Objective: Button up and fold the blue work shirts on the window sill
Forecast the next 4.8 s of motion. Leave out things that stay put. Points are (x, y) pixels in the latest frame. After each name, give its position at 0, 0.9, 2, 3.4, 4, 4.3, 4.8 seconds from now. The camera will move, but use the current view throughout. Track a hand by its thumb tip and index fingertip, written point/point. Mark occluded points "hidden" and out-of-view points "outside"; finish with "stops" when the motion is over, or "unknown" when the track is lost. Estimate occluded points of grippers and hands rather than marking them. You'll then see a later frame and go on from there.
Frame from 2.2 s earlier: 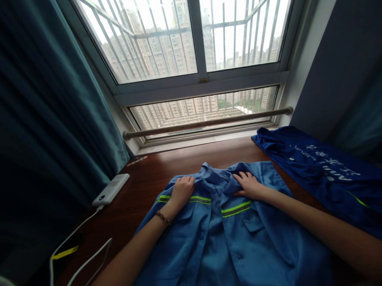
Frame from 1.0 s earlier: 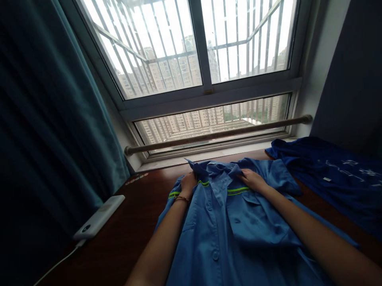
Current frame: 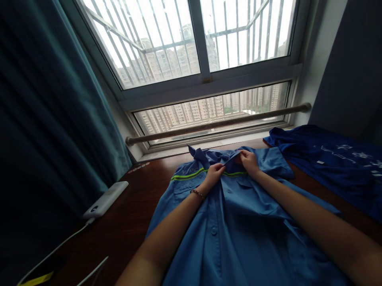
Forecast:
left hand: (227, 168)/(227, 169) (219, 165)/(217, 163) (206, 171)/(206, 168) (222, 179)/(222, 177) (222, 179)/(221, 174) (222, 175)/(219, 173) (222, 173)/(219, 173)
right hand: (237, 153)/(233, 150) (225, 169)/(221, 169) (228, 164)/(229, 164) (221, 176)/(220, 174) (223, 172)/(222, 171) (224, 167)/(222, 168) (222, 174)/(221, 173)

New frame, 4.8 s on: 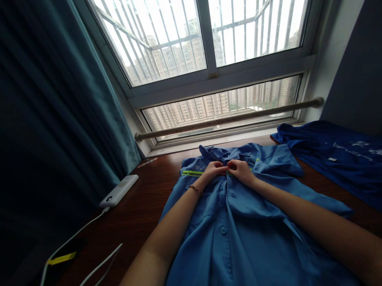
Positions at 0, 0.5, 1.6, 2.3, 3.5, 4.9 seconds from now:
light blue work shirt with neon stripes: (237, 214) (237, 215) (237, 214) (237, 213) (232, 215) (232, 221)
left hand: (228, 168)/(225, 168) (226, 166)/(224, 165) (228, 170)/(223, 166) (230, 169)/(224, 167) (223, 178)/(225, 170) (225, 194)/(220, 192)
right hand: (228, 169)/(227, 168) (228, 167)/(227, 165) (233, 176)/(230, 173) (228, 175)/(229, 172) (233, 179)/(230, 177) (228, 191)/(229, 186)

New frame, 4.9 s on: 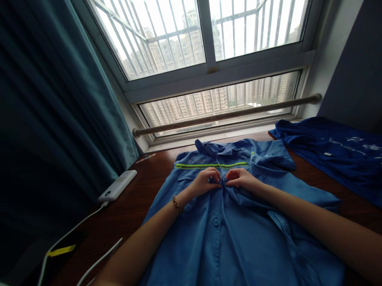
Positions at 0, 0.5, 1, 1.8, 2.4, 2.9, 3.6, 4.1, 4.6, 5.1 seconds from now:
left hand: (223, 187)/(219, 185) (224, 186)/(223, 185) (221, 184)/(219, 178) (225, 187)/(222, 179) (220, 185)/(224, 177) (221, 187)/(225, 185) (219, 185)/(222, 188) (216, 181)/(221, 176) (218, 182)/(220, 183) (217, 183)/(220, 184)

